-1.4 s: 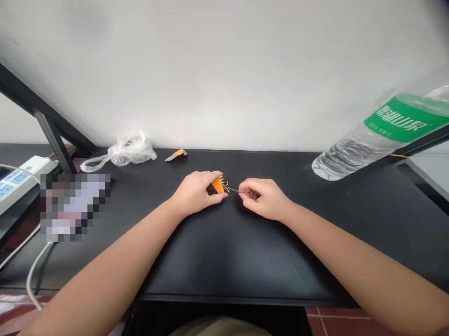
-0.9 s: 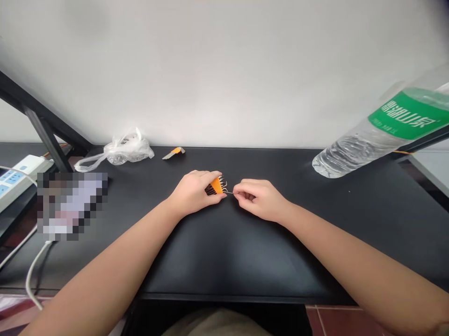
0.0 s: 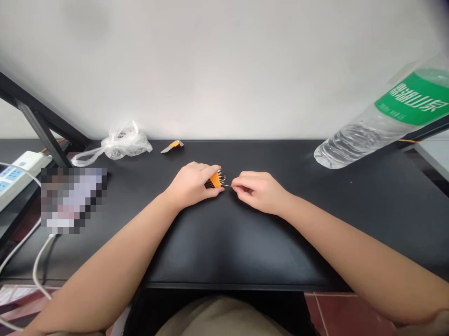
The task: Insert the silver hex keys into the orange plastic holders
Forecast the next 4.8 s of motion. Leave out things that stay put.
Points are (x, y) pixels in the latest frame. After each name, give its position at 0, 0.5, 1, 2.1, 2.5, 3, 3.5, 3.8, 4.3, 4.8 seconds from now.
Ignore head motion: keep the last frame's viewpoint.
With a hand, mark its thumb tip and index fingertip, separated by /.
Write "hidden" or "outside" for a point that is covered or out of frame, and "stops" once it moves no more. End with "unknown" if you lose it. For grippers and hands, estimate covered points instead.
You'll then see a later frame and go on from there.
orange plastic hex key holder: (215, 179) (215, 180) (214, 182) (222, 184) (222, 175) (235, 150) (250, 149) stops
orange plastic hex key holder: (175, 144) (175, 144) (175, 144) (175, 144) (175, 144) (184, 153) (194, 163) (196, 165) (205, 169) (207, 168)
bunch of silver hex keys: (168, 148) (168, 148) (168, 148) (168, 148) (168, 148) (178, 157) (189, 167) (189, 169) (198, 175) (200, 174)
left hand: (221, 188)/(221, 170) (219, 188)/(222, 170) (220, 190)/(220, 172) (224, 194)/(226, 164) (216, 183)/(211, 162) (186, 160)/(180, 145) (194, 171)/(196, 155) (192, 175)/(196, 157) (207, 178)/(204, 149) (209, 178)/(206, 157)
right hand: (239, 188)/(237, 194) (238, 186)/(235, 193) (236, 185)/(230, 188) (228, 188)/(221, 179) (230, 175)/(225, 167) (228, 175)/(228, 151) (216, 171)/(212, 154) (199, 161)/(194, 154) (202, 154)/(199, 153) (203, 154)/(206, 157)

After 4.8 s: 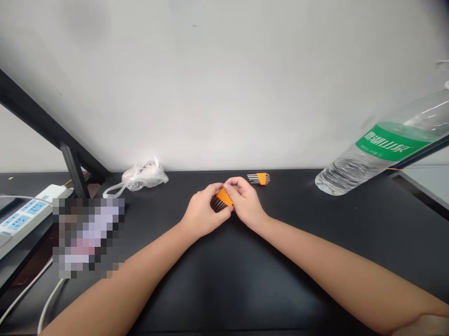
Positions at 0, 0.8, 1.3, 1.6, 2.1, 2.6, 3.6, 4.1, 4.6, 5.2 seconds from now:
orange plastic hex key holder: (224, 197) (224, 200) (222, 204) (224, 205) (209, 202) stops
bunch of silver hex keys: (219, 203) (220, 206) (225, 197) (229, 196) (231, 211) (236, 219) (239, 208) stops
left hand: (230, 208)/(227, 188) (232, 208)/(224, 206) (228, 210)/(217, 211) (229, 213)/(219, 213) (216, 208)/(211, 204) stops
right hand: (225, 186)/(226, 188) (224, 185)/(230, 193) (227, 180)/(230, 190) (231, 178)/(238, 187) (224, 192)/(234, 197) (228, 203)/(234, 205) (238, 191)/(236, 194) (242, 198)/(241, 200) (245, 185)/(243, 189) (250, 201)/(232, 200)

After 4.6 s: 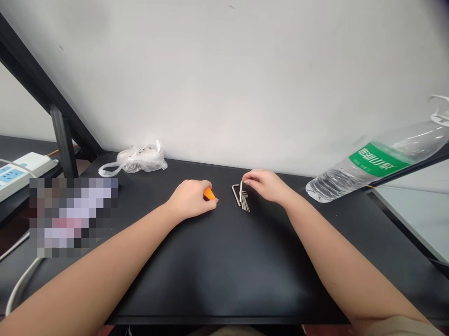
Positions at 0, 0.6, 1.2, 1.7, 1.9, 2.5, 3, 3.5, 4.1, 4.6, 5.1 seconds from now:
orange plastic hex key holder: (209, 194) (209, 194) (209, 194) (210, 194) (210, 194) (209, 195) (209, 195) (210, 196) (211, 189) (212, 185) (215, 189)
bunch of silver hex keys: (242, 199) (242, 200) (228, 194) stops
thin silver hex key: hidden hidden (246, 204) (238, 210) (231, 209) (223, 201) (221, 202) hidden hidden hidden hidden
large silver hex key: hidden hidden hidden hidden hidden hidden hidden hidden (231, 189) (232, 173) (227, 181)
left hand: (216, 200)/(210, 196) (216, 200)/(211, 194) (216, 201)/(212, 194) (216, 201)/(212, 193) (216, 201)/(212, 194) (215, 202)/(212, 194) (215, 202)/(213, 195) (216, 202)/(213, 194) (214, 198)/(215, 184) (216, 196)/(218, 180) (219, 199)/(221, 181)
right hand: (246, 181)/(243, 184) (249, 197)/(232, 194) (248, 193)/(242, 194) (249, 214)/(249, 217) (240, 212)/(240, 213) (235, 203)/(231, 207) (233, 200)/(228, 203) (238, 199)/(228, 193) (244, 190)/(241, 190) (246, 182)/(240, 180) (242, 185)/(229, 182)

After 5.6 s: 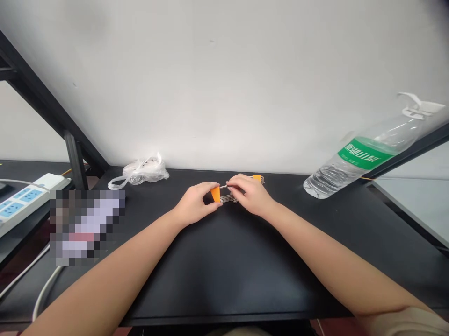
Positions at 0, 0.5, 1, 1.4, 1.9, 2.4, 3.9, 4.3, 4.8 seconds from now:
large silver hex key: (224, 187) (215, 179) (213, 178) (215, 180) (215, 179) (216, 181) hidden hidden hidden
left hand: (221, 203)/(221, 186) (216, 199)/(216, 178) (215, 197)/(215, 178) (216, 198)/(216, 180) stops
right hand: (232, 189)/(226, 188) (242, 190)/(239, 193) (241, 187)/(237, 188) (236, 185)/(227, 189) (237, 184)/(228, 186) (240, 187)/(229, 190) (237, 185)/(235, 188) (236, 187)/(234, 192) (235, 189)/(229, 194)

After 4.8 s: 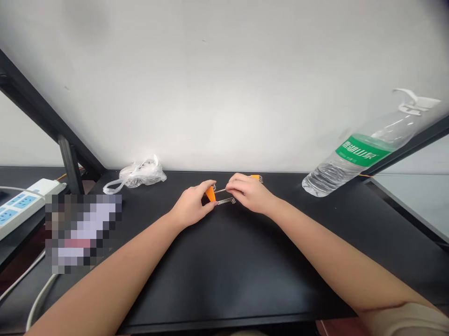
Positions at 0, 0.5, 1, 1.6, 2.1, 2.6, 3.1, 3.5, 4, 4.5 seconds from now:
silver hex key: hidden hidden hidden (231, 196) (220, 193) (218, 197) hidden hidden hidden hidden
left hand: (216, 202)/(216, 184) (220, 208)/(223, 189) (214, 199)/(219, 192) (214, 199)/(213, 179) (216, 204)/(215, 181) (218, 208)/(220, 186) (215, 203)/(220, 196) (216, 201)/(219, 194) (215, 202)/(217, 183) (216, 204)/(219, 185)
right hand: (232, 190)/(227, 196) (227, 201)/(221, 204) (238, 196)/(236, 197) (241, 199)/(241, 198) (233, 192)/(228, 198) (225, 199)/(226, 203) (236, 198)/(236, 202) (235, 200)/(235, 203) (239, 203)/(240, 203) (234, 198)/(235, 202)

